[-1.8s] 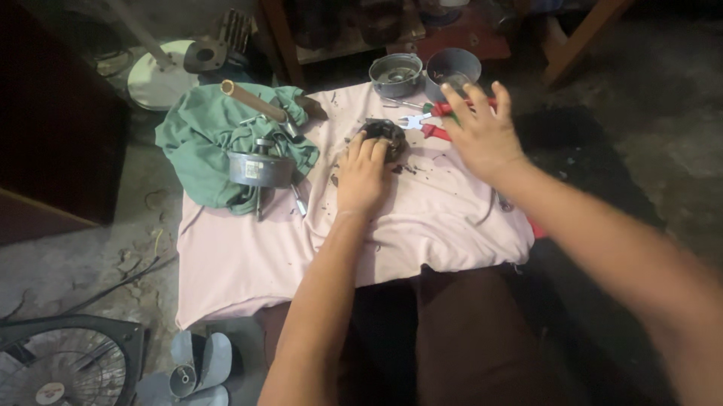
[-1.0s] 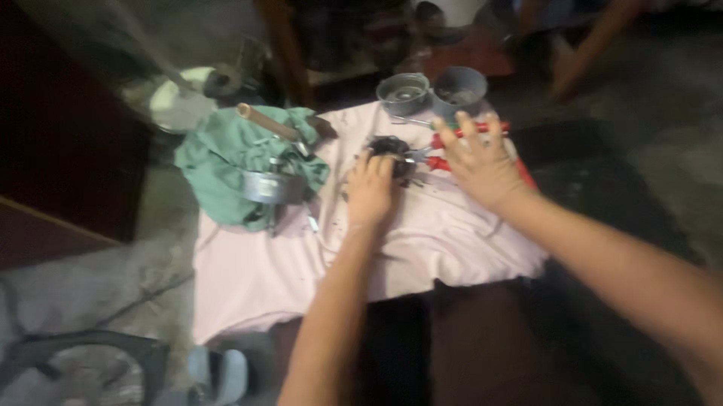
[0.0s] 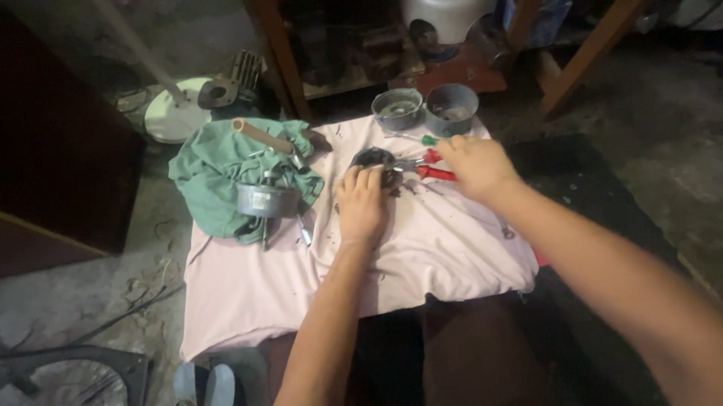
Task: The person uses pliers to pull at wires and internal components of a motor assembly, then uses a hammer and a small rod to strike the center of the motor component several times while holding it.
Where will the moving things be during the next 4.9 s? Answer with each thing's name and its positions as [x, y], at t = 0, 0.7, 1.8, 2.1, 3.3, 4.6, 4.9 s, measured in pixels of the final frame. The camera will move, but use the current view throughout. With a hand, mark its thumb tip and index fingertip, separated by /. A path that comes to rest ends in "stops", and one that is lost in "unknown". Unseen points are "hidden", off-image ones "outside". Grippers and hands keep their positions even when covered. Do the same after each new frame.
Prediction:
red-handled pliers: [432, 166] [428, 135] [431, 180] [432, 180] [431, 180] [432, 189] [430, 189]
left hand: [386, 192]/[381, 166] [383, 197]/[376, 174] [384, 199]/[383, 165] [381, 201]/[390, 178] [381, 198]/[375, 175] stops
right hand: [454, 175]/[445, 154] [435, 164]/[425, 140] [460, 202]/[427, 197] [457, 202]/[424, 198] [446, 199]/[428, 189] [424, 212]/[440, 198] [422, 213]/[436, 189]

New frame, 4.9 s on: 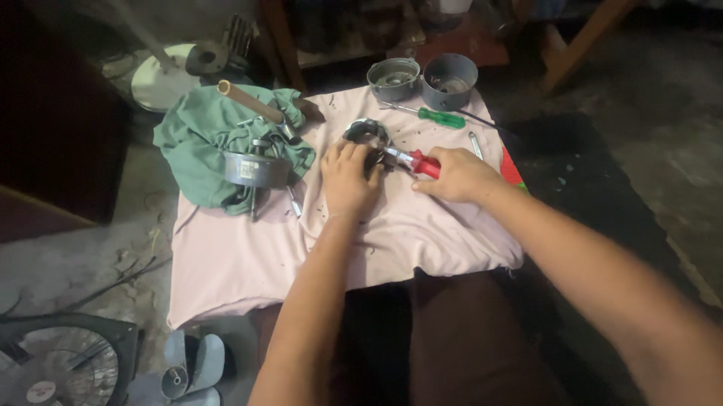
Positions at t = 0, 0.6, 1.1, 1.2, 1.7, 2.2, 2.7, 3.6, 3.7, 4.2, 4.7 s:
right hand: [416, 189]/[432, 165] [417, 191]/[434, 167] [423, 187]/[430, 169] [424, 179]/[427, 170] [437, 174]/[432, 160] [449, 175]/[425, 180] [446, 175]/[426, 180] [433, 170]/[428, 170] [442, 173]/[427, 176] [430, 175]/[423, 176] [425, 198]/[434, 165]

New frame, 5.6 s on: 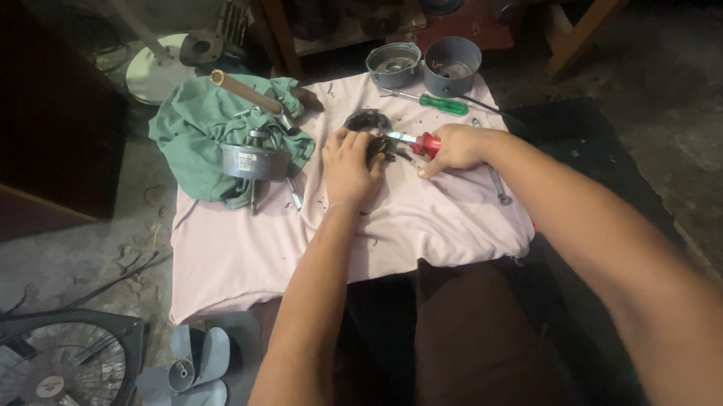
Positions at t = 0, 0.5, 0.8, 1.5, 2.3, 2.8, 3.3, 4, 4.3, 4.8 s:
right hand: [424, 179]/[437, 165] [429, 179]/[436, 166] [430, 180]/[434, 156] [446, 151]/[437, 150] [445, 163]/[427, 161] [435, 171]/[431, 141] [434, 183]/[444, 162] [432, 181]/[443, 166] [430, 179]/[439, 162] [446, 174]/[435, 150]

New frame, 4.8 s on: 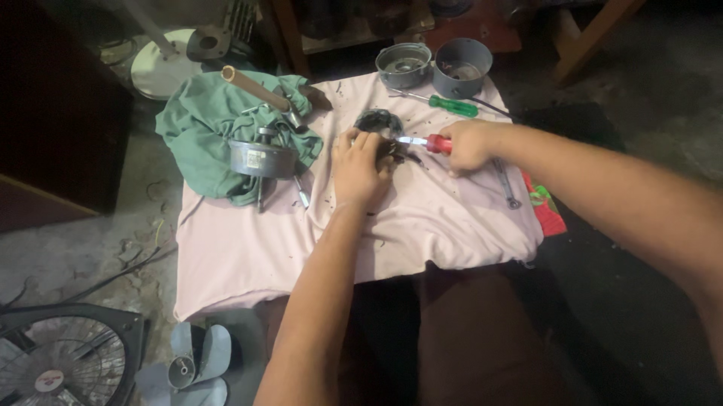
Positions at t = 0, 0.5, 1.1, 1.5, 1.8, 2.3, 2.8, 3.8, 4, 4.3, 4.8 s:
right hand: [455, 176]/[443, 152] [449, 167]/[444, 147] [464, 168]/[431, 160] [459, 171]/[429, 164] [451, 164]/[434, 161] [437, 164]/[446, 159] [445, 183]/[456, 164] [457, 166]/[448, 147] [458, 157]/[453, 142] [474, 152]/[437, 154] [454, 150]/[439, 152]

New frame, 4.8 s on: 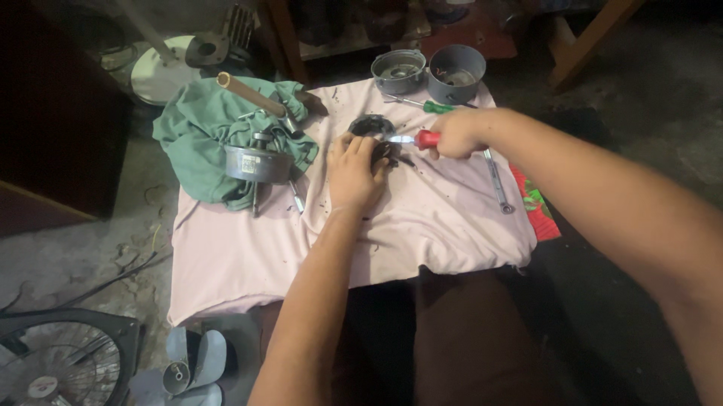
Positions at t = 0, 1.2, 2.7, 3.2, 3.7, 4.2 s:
red-handled pliers: [430, 140] [434, 147] [414, 125] [413, 124] [414, 133] [414, 130]
right hand: [448, 153]/[434, 155] [443, 160]/[451, 132] [395, 136]/[407, 136] [405, 141]/[413, 141] [410, 147]/[420, 134] [408, 149]/[419, 135]

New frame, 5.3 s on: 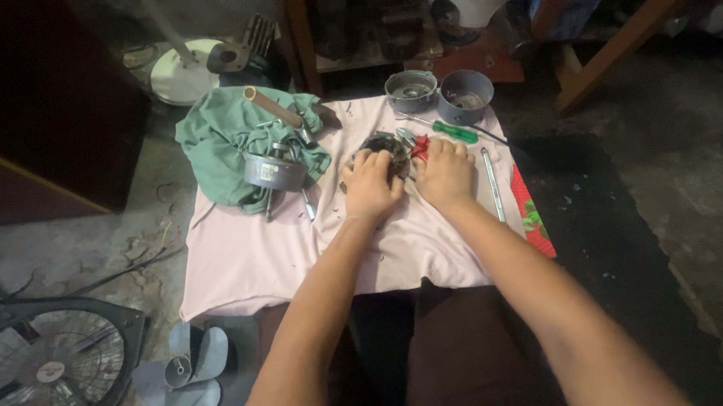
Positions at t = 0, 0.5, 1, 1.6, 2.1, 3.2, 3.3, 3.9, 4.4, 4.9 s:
red-handled pliers: [423, 147] [444, 156] [442, 172] [436, 174] [425, 172] [433, 167] [436, 167] [440, 164] [443, 170] [442, 171]
right hand: [415, 161]/[433, 151] [456, 177]/[454, 169] [462, 186]/[441, 181] [455, 193]/[453, 190] [442, 190]/[446, 189] [444, 180]/[443, 169] [447, 180]/[440, 152] [444, 196]/[455, 173] [444, 201]/[452, 178] [441, 198]/[448, 172]

